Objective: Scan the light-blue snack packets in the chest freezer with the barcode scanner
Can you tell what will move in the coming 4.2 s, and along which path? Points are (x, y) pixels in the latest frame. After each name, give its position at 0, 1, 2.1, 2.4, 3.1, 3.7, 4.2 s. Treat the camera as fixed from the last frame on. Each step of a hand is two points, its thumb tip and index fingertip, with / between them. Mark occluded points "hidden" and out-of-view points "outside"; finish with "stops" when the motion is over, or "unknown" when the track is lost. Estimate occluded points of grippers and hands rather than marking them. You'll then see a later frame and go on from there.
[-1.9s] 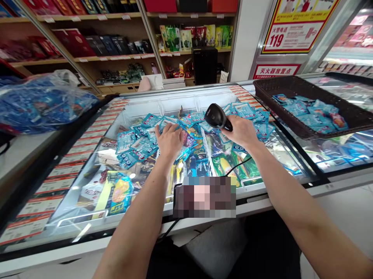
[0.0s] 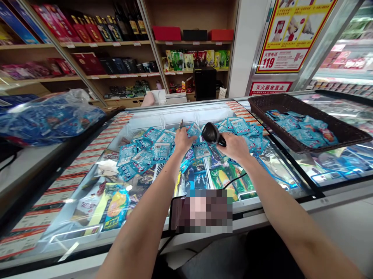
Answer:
black barcode scanner: (212, 134) (204, 144) (202, 145) (205, 142) (210, 136) stops
light-blue snack packet: (193, 132) (182, 139) (183, 138) (180, 138) hidden hidden hidden
light-blue snack packet: hidden hidden hidden hidden hidden (193, 150) (186, 144)
left hand: (196, 136)/(188, 129) (179, 145)/(177, 139) (180, 144)/(176, 138) (179, 144)/(175, 137) (195, 155)/(201, 149) (201, 157)/(195, 141) (189, 146)/(178, 134)
right hand: (218, 144)/(221, 138) (212, 153)/(212, 143) (210, 155)/(211, 145) (213, 151)/(214, 142) (217, 146)/(219, 139) stops

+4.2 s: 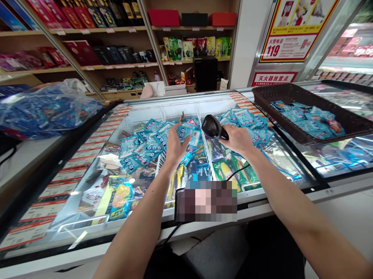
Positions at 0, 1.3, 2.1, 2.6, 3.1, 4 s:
black barcode scanner: (213, 127) (208, 134) (212, 130) (219, 123) (230, 123) (261, 101)
left hand: (191, 138)/(180, 125) (187, 135)/(181, 130) (180, 136)/(178, 126) (188, 139)/(189, 137) (192, 138)/(191, 132) (236, 119)/(231, 107)
right hand: (220, 137)/(222, 130) (218, 144)/(217, 135) (220, 140)/(221, 131) (225, 134)/(228, 127) (235, 133)/(239, 129) (260, 112)/(261, 113)

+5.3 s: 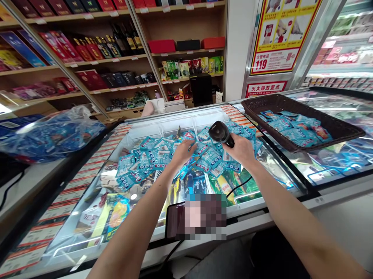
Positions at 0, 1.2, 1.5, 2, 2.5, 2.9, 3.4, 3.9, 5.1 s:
black barcode scanner: (221, 133) (205, 133) (201, 142) (201, 144) (197, 150) (197, 151) (197, 152) (207, 139) (211, 137)
light-blue snack packet: (189, 140) (170, 147) (171, 148) (175, 146) (179, 148) (179, 147) (179, 146) hidden hidden
left hand: (198, 146)/(197, 143) (171, 148)/(165, 142) (173, 150)/(165, 142) (180, 153)/(164, 138) (178, 153)/(177, 145) (177, 153)/(176, 145) (178, 152)/(177, 144) (182, 158)/(187, 152) (185, 156)/(185, 152)
right hand: (224, 143)/(228, 139) (212, 144)/(215, 137) (207, 152)/(208, 143) (208, 155)/(208, 145) (205, 159)/(205, 150) (206, 160)/(205, 151) (206, 161)/(205, 152) (213, 150)/(215, 141) (216, 148)/(220, 142)

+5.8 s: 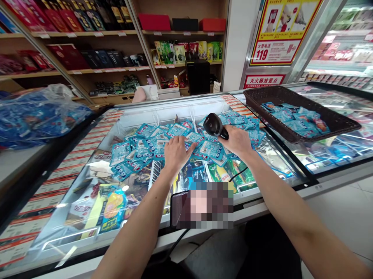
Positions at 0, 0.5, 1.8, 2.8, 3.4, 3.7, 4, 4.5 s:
black barcode scanner: (214, 126) (213, 128) (205, 137) (212, 129) (212, 129) (212, 129) (210, 131) (206, 136)
light-blue snack packet: (194, 139) (192, 140) (184, 133) hidden hidden hidden hidden hidden
light-blue snack packet: hidden hidden hidden hidden (193, 144) (193, 139) (188, 137) (186, 135)
left hand: (195, 144)/(187, 140) (197, 145)/(183, 135) (180, 138)/(180, 131) (190, 144)/(186, 142) (201, 156)/(193, 146) (191, 145)/(186, 137) (186, 142)/(180, 136) (185, 142)/(180, 135)
right hand: (220, 137)/(223, 131) (218, 138)/(222, 131) (214, 146)/(214, 137) (218, 139)/(220, 131) (218, 140)/(220, 132) (218, 140)/(220, 132) (217, 142)/(217, 133) (216, 145)/(214, 136)

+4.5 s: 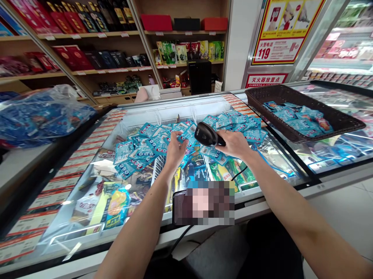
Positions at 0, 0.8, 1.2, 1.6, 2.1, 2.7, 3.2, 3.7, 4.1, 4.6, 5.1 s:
black barcode scanner: (208, 135) (210, 132) (214, 128) (214, 128) (215, 128) (216, 125) (215, 126) (209, 134) (208, 134) (208, 131) (202, 140)
light-blue snack packet: (188, 134) (187, 132) (180, 136) hidden hidden hidden hidden hidden hidden hidden hidden
light-blue snack packet: hidden hidden hidden hidden hidden (185, 139) (183, 133) (182, 134) (183, 132) (186, 134) (182, 132)
left hand: (187, 141)/(182, 134) (186, 139)/(179, 133) (183, 141)/(180, 131) (188, 144)/(190, 138) (179, 141)/(180, 135) (207, 154)/(198, 142) (184, 138)/(172, 128) (180, 136)/(174, 129) (183, 138)/(181, 131) (183, 140)/(181, 129) (182, 140)/(179, 131)
right hand: (217, 144)/(216, 135) (218, 142)/(217, 134) (220, 138)/(222, 130) (220, 139)/(222, 132) (221, 138)/(223, 131) (222, 137)/(225, 130) (221, 137)/(223, 130) (217, 143)/(217, 134) (217, 144)/(215, 135) (216, 142)/(216, 132) (210, 147)/(209, 138)

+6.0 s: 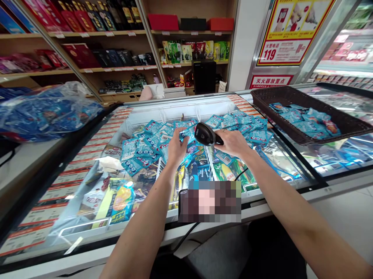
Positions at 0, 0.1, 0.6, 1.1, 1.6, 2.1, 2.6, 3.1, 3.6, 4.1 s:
black barcode scanner: (207, 135) (207, 135) (204, 124) (204, 135) (203, 135) (203, 135) (216, 122) (226, 117) (224, 118) (218, 123)
left hand: (188, 138)/(186, 129) (188, 138)/(186, 130) (182, 135)/(177, 128) (183, 136)/(178, 129) (185, 136)/(179, 130) (184, 136)/(179, 129) (199, 144)/(203, 141) (195, 138)/(194, 134) (219, 136)/(206, 130) (190, 134)/(183, 127)
right hand: (215, 144)/(214, 134) (215, 144)/(214, 134) (212, 136)/(212, 126) (212, 144)/(212, 134) (213, 144)/(212, 134) (214, 144)/(212, 134) (221, 133)/(223, 126) (228, 126)/(233, 124) (227, 128)/(230, 124) (222, 133)/(224, 127)

